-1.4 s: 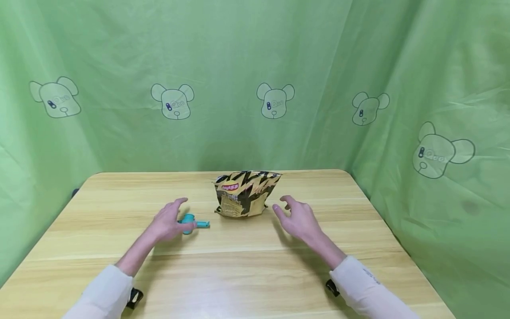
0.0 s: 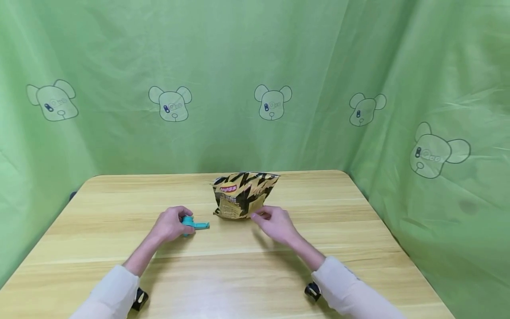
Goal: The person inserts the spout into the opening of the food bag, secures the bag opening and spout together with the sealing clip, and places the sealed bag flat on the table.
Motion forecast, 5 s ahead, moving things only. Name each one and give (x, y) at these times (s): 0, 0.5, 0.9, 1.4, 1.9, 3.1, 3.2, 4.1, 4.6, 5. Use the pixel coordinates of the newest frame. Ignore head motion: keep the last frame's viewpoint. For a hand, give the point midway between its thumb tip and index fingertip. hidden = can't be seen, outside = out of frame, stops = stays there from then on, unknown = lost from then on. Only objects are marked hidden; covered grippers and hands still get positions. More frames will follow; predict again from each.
teal capped spout: (188, 223) (187, 224) (187, 226) (201, 225) (215, 223) (229, 222) stops
teal sealing clip: (196, 225) (195, 227) (195, 228) (208, 228) (222, 224) (229, 224) stops
left hand: (207, 222) (206, 225) (206, 225) (220, 225) (234, 222) (245, 216) (245, 216) (244, 220) stops
right hand: (264, 215) (260, 215) (258, 214) (254, 216) (251, 216) (257, 213) stops

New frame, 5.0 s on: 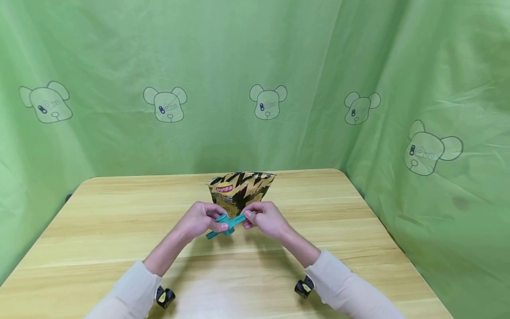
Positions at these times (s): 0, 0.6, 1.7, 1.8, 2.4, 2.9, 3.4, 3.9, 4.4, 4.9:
teal capped spout: (226, 223) (227, 223) (228, 220) (228, 220) (227, 218) (224, 216) (222, 215) stops
teal sealing clip: (228, 225) (229, 226) (232, 224) (232, 224) (232, 225) (231, 227) (235, 229) (241, 231) (242, 233) (241, 235)
right hand: (256, 214) (257, 214) (257, 215) (257, 214) (256, 215) (257, 215) (260, 218) (265, 221) stops

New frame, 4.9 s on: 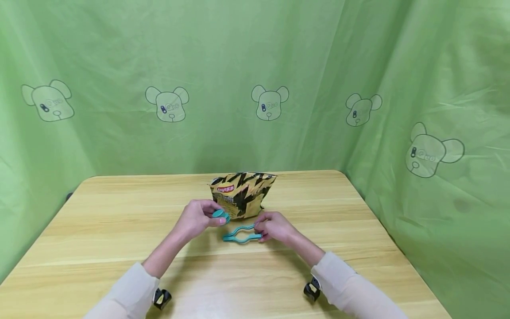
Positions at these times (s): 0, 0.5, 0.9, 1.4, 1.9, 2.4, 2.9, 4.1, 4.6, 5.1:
teal capped spout: (221, 215) (221, 215) (222, 215) (221, 215) (221, 214) (221, 213) (220, 212) (211, 202) (205, 176) (210, 173)
left hand: (238, 216) (239, 215) (238, 215) (238, 214) (239, 213) (238, 212) (236, 210) (228, 200) (222, 174) (225, 171)
right hand: (267, 225) (266, 225) (266, 223) (263, 208) (257, 181) (254, 160) (253, 170) stops

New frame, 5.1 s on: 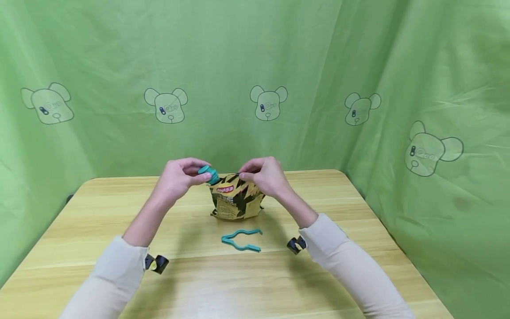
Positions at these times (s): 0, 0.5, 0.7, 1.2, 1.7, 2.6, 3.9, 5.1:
left hand: (224, 172) (228, 175) (228, 175) (228, 176) (229, 177) (230, 175) (232, 179) (220, 199)

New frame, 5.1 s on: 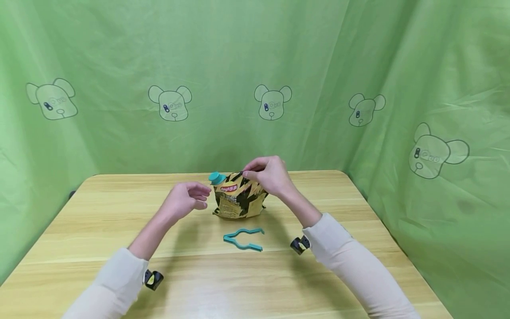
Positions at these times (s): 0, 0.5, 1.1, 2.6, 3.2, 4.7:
teal sealing clip: (243, 238) (243, 238) (243, 239) (244, 240) (236, 231) (191, 195)
left hand: (223, 197) (232, 215) (246, 233) (246, 243) (238, 234) (197, 201)

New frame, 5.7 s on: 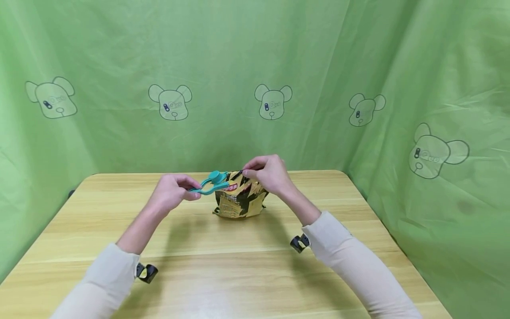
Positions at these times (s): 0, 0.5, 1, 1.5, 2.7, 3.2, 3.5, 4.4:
teal sealing clip: (210, 187) (216, 186) (221, 182) stops
left hand: (214, 191) (219, 190) (224, 184) stops

